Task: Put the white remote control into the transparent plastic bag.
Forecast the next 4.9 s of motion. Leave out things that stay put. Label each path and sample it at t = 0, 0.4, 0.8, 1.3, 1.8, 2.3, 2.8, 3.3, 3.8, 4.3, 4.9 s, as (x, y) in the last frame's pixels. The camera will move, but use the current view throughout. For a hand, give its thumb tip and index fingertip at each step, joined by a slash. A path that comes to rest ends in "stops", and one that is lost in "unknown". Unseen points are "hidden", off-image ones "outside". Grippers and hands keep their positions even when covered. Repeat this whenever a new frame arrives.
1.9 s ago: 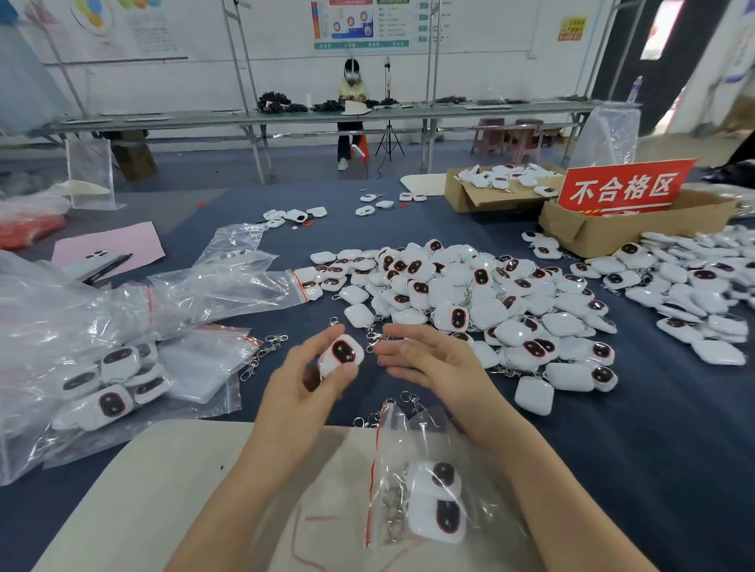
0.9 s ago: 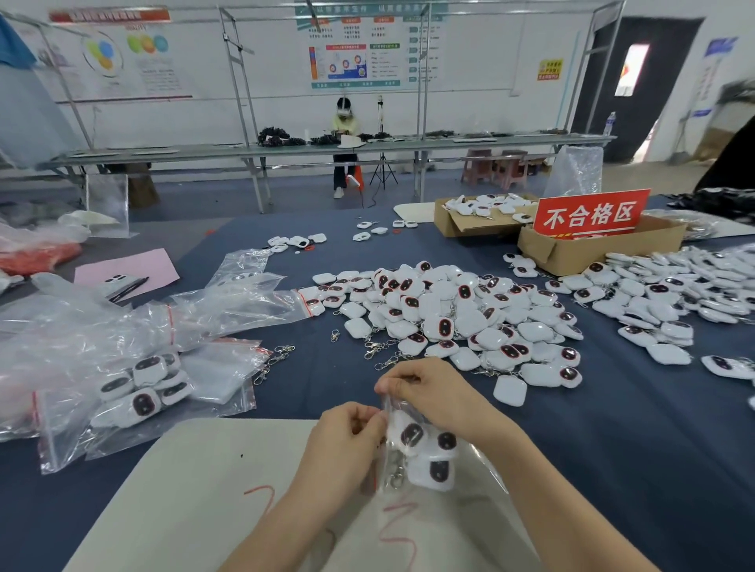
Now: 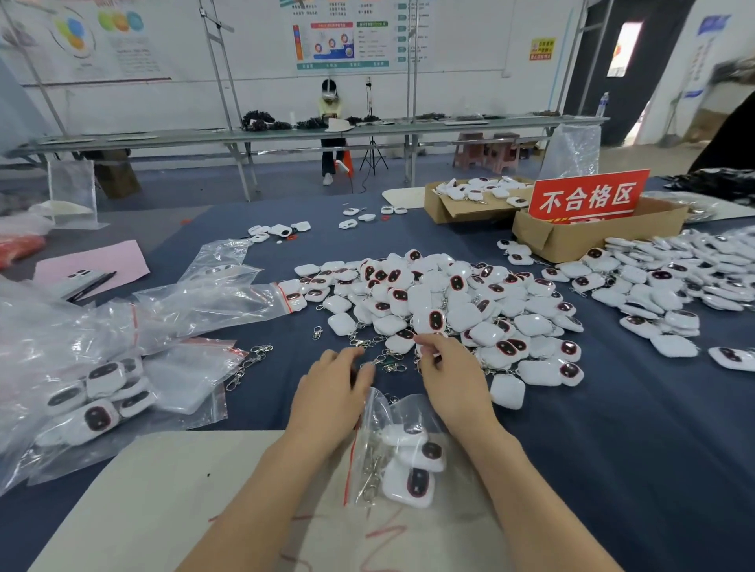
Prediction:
white remote control with keychain: (401, 341) (404, 335) (395, 338) (391, 349) (393, 350) (389, 350) (399, 348) (392, 342) (394, 353) (396, 352) (395, 347)
left hand: (369, 361)/(363, 348) (404, 339)/(392, 339) (390, 339)/(391, 333) (384, 342)/(394, 344) (387, 344)/(394, 344) (395, 357)/(392, 341) (394, 346)/(398, 327) (392, 346)/(398, 323) (386, 344)/(398, 331) (386, 340)/(397, 330) (407, 353)/(394, 332)
right hand: (427, 346)/(414, 334) (427, 341)/(415, 329) (401, 339)/(395, 319) (400, 343)/(394, 331) (401, 343)/(397, 337) (399, 345)/(391, 333) (406, 348)/(392, 334) (397, 353)/(394, 323) (397, 348)/(392, 335) (398, 340)/(393, 338) (399, 362)/(378, 348)

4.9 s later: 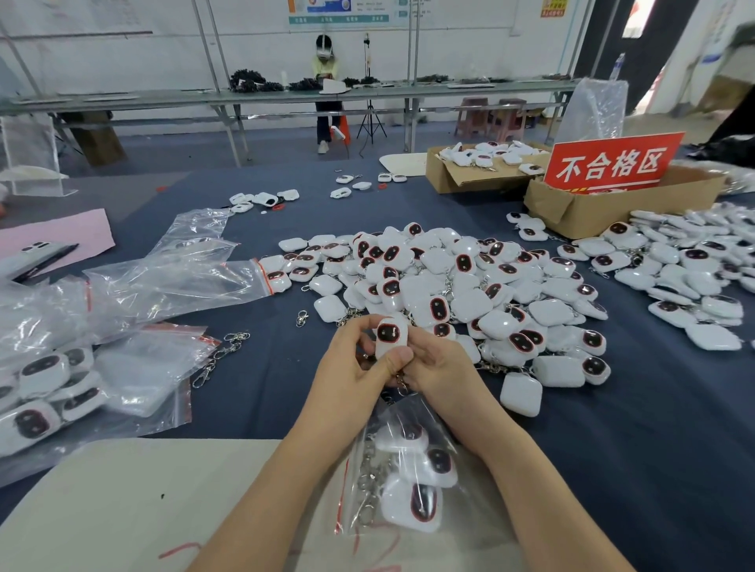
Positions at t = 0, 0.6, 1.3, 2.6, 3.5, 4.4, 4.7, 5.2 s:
transparent zip bag with red strip: (401, 468) (408, 466) (409, 459) stops
white remote control with keychain: (390, 339) (318, 378) (348, 442) (407, 416) stops
white remote control with keychain: (432, 310) (432, 310) (432, 310) (433, 310) (391, 347) (382, 353) stops
left hand: (404, 346)/(390, 321) (322, 387)/(316, 360) (334, 443)/(349, 429) (314, 358)/(340, 339) (383, 344)/(394, 326) (378, 348)/(386, 348) (380, 349)/(390, 342) (384, 358)/(390, 338)
right hand: (395, 355)/(371, 340) (355, 370)/(347, 374) (344, 377)/(340, 373) (423, 341)/(415, 318) (400, 341)/(382, 327) (391, 347)/(380, 329) stops

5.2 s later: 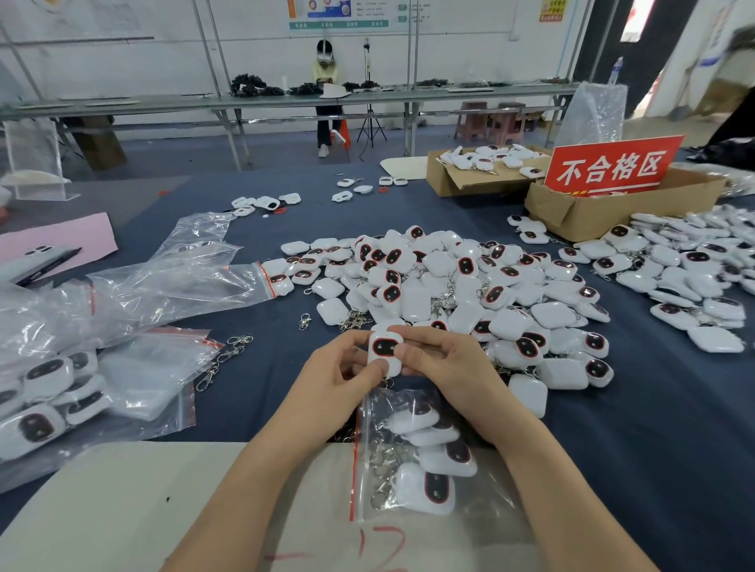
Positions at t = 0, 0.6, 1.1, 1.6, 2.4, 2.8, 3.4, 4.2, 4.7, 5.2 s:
white remote control with keychain: (385, 353) (389, 341) (378, 347) (375, 347) (374, 354) (376, 358) (381, 354) (389, 354) (327, 360) (309, 411)
left hand: (388, 360)/(394, 341) (389, 353)/(390, 319) (390, 355)/(380, 316) (385, 352)/(386, 326) (362, 349)/(373, 342) (372, 345)/(374, 344) (362, 337)/(381, 342) (403, 359)/(387, 336) (310, 353)/(324, 343) (292, 403)/(301, 387)
right hand: (395, 348)/(386, 329) (399, 340)/(387, 322) (390, 352)/(381, 319) (385, 357)/(379, 324) (383, 349)/(379, 334) (382, 349)/(379, 340) (392, 339)/(383, 333) (399, 336)/(379, 325) (420, 314)/(401, 306) (381, 396)/(354, 422)

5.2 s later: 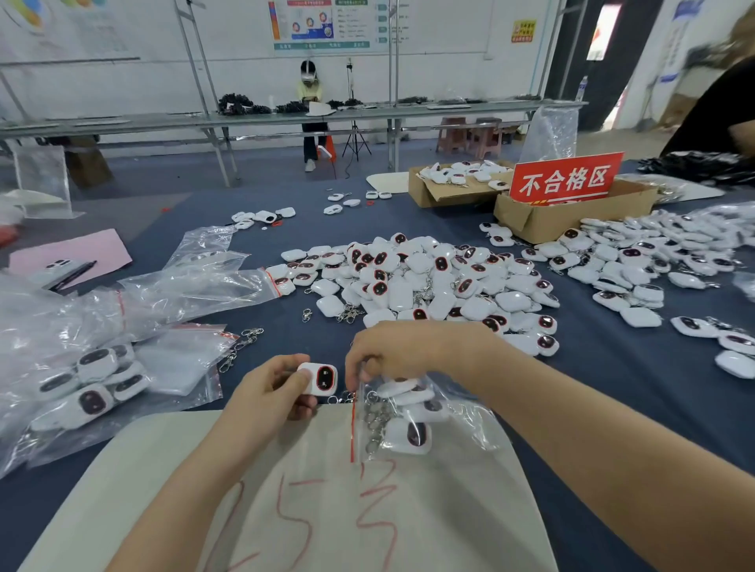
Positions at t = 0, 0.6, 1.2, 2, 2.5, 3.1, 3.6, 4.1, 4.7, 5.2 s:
transparent zip bag with red strip: (413, 416) (418, 412) (428, 409) (401, 404) stops
white remote control with keychain: (317, 379) (353, 391) (414, 413) (402, 409) stops
white remote control with keychain: (414, 315) (414, 315) (414, 315) (403, 327) (393, 315) (371, 323) (372, 330) (377, 329) stops
left hand: (303, 374)/(309, 363) (340, 387)/(341, 385) (328, 423)/(384, 398) (333, 343)/(355, 331) (360, 314)/(371, 311) (365, 318)/(371, 314) (367, 325)/(371, 326) (374, 328)/(379, 320) (372, 328)/(382, 312) (384, 338)/(384, 300)
right hand: (374, 366)/(353, 387) (374, 363)/(363, 373) (367, 359)/(357, 366) (395, 336)/(393, 309) (390, 333)/(390, 277) (380, 322)/(373, 310) (378, 322)/(373, 323) (381, 320)/(377, 326) (382, 325)/(377, 325) (376, 325)/(381, 311)

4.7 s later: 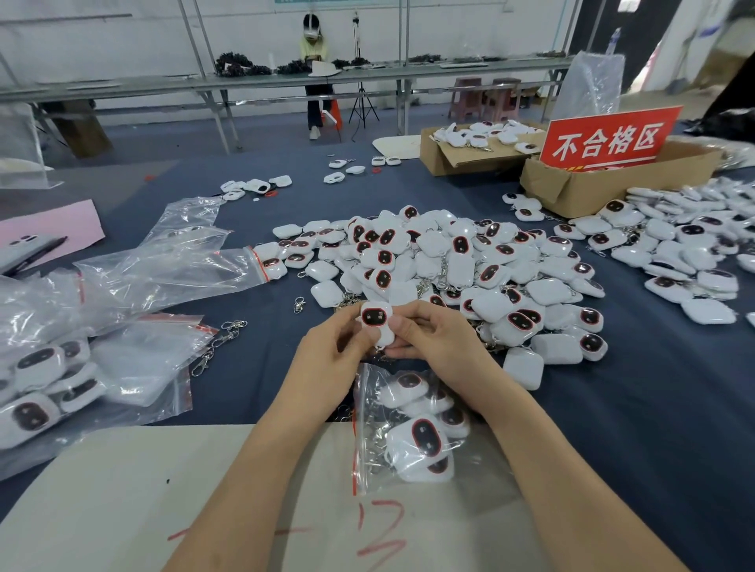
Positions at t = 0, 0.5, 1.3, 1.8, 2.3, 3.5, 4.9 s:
white remote control with keychain: (376, 323) (382, 324) (374, 337) (371, 331) (364, 320) (353, 388) (407, 381)
left hand: (375, 325)/(388, 306) (390, 338)/(391, 291) (366, 325)/(378, 321) (363, 313)/(375, 315) (360, 335)/(371, 293) (334, 389)/(350, 379) (315, 316)/(329, 309)
right hand: (389, 321)/(382, 320) (380, 322)/(386, 304) (383, 326)/(383, 324) (372, 315)/(364, 308) (373, 335)/(366, 294) (378, 358)/(364, 374) (399, 318)/(396, 269)

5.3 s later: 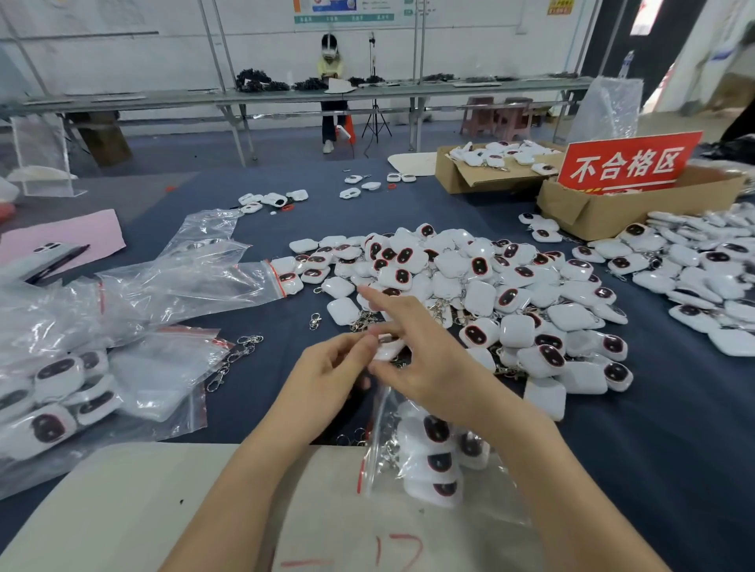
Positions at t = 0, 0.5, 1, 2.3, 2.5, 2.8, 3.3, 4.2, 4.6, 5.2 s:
white remote control with keychain: (386, 346) (376, 347) (381, 350) (378, 345) (378, 347) (372, 348) (376, 354) (378, 357) (377, 340) (368, 331)
left hand: (372, 332)/(391, 338) (368, 338)/(382, 333) (372, 339)/(385, 337) (396, 358)/(383, 318) (391, 359)/(381, 312) (382, 356)/(379, 319) (371, 346)/(378, 335) (375, 339)/(379, 340) (365, 335)/(374, 311) (367, 341)/(354, 312)
right hand: (370, 362)/(360, 285) (382, 337)/(376, 325) (385, 336)/(380, 332) (389, 347)/(366, 319) (387, 349)/(369, 318) (381, 356)/(364, 317) (381, 348)/(367, 323) (379, 338)/(366, 329) (387, 337)/(378, 312) (389, 332)/(381, 303)

